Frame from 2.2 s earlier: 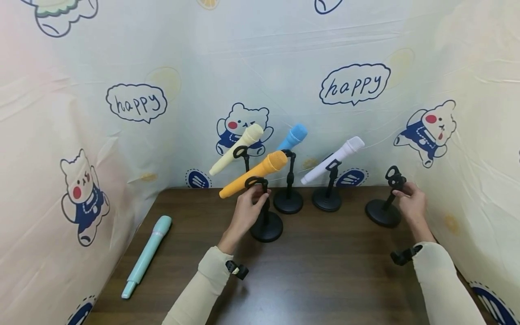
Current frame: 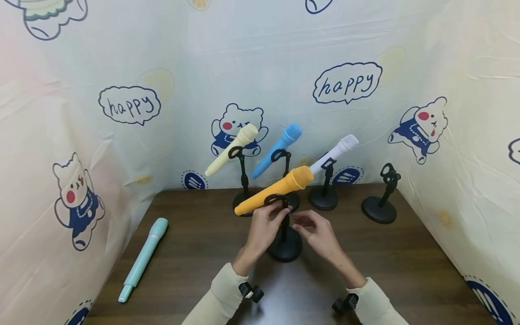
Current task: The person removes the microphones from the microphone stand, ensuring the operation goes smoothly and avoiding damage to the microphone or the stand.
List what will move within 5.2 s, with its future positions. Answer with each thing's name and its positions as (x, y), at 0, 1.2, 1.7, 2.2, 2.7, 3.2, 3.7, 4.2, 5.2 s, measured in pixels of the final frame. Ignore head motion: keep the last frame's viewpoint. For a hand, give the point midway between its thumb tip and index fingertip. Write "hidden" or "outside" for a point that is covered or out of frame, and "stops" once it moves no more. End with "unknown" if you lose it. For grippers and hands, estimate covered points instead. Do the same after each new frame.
orange microphone: (275, 190) (277, 193) (277, 193) (278, 194) (277, 194) (276, 194) (273, 197) (270, 201) (271, 203)
left hand: (284, 209) (274, 215) (267, 197) (276, 193) (273, 196) (271, 197) (267, 201) stops
right hand: (286, 222) (278, 222) stops

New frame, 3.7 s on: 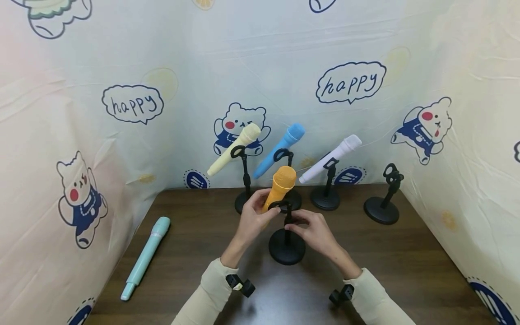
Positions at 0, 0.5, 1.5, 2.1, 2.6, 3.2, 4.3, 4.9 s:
orange microphone: (275, 197) (273, 201) (274, 202) (274, 202) (275, 202) (275, 196) (271, 179) (265, 170)
left hand: (269, 201) (268, 203) (270, 204) (270, 193) (271, 192) (270, 183) (266, 163) (257, 154)

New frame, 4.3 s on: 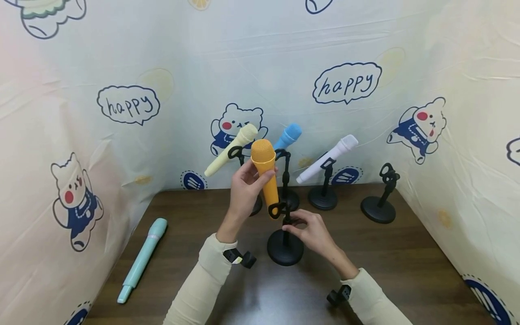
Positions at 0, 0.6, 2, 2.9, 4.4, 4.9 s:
orange microphone: (269, 180) (261, 171) (226, 173) (203, 198) (174, 239) (168, 249)
left hand: (263, 163) (255, 155) (222, 156) (205, 182) (172, 221) (166, 233)

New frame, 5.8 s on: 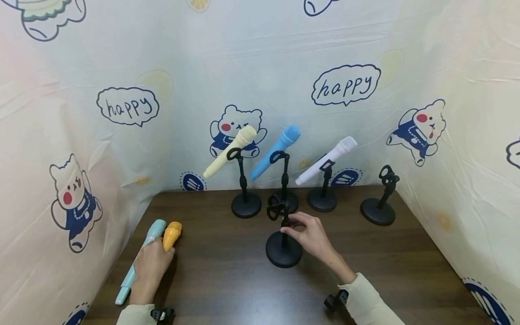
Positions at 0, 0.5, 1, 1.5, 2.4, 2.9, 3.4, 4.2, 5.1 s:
left hand: (157, 250) (155, 249) (154, 248) (167, 234) (245, 207) (267, 206) stops

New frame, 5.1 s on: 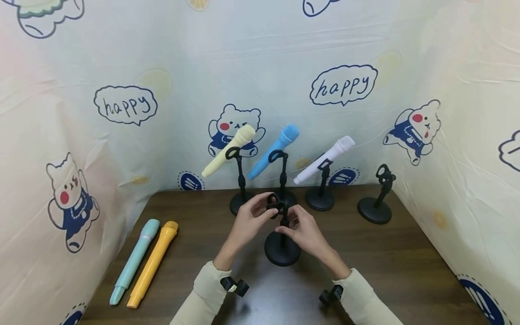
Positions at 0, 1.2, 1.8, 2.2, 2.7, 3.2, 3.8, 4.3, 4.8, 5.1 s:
left hand: (267, 203) (267, 203) (267, 203) (267, 203) (267, 202) (267, 203) (267, 204) (267, 210) stops

